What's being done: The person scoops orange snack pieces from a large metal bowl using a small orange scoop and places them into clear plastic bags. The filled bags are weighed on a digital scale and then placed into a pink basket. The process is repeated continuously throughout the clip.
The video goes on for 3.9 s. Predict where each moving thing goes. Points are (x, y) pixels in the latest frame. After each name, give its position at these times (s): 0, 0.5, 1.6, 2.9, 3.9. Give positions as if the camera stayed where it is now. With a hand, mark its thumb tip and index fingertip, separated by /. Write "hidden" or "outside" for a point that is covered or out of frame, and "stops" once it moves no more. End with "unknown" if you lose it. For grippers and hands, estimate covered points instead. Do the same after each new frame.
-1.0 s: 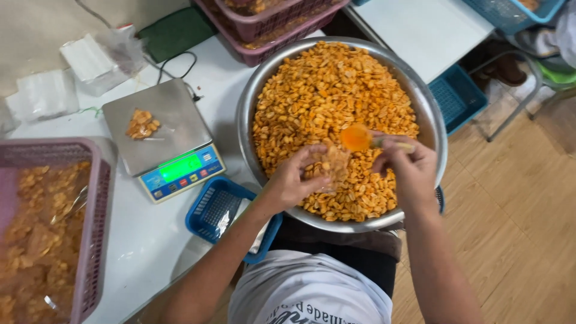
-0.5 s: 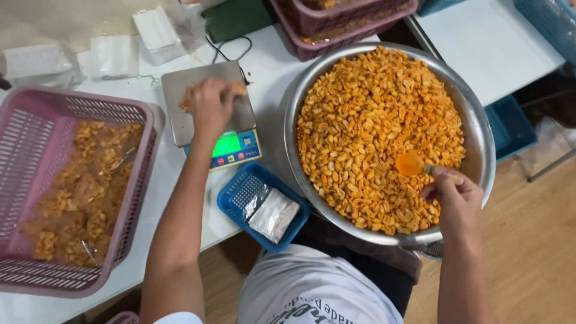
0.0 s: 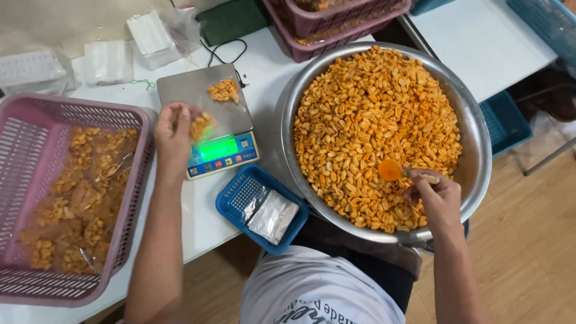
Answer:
small orange scoop: (392, 170) (399, 174) (427, 143) (400, 142) (403, 167)
clear bag of orange snacks: (200, 125) (361, 196) hidden hidden hidden
small clear plastic bag: hidden hidden hidden (371, 169) (198, 98)
left hand: (193, 111)/(196, 111) (366, 189)/(378, 181) (263, 208)/(254, 188) (381, 171)/(376, 164) (207, 90)/(204, 88)
right hand: (413, 172)/(408, 172) (420, 177)/(414, 176) (426, 154)/(433, 153) (413, 159)/(408, 153) (407, 177)/(410, 173)

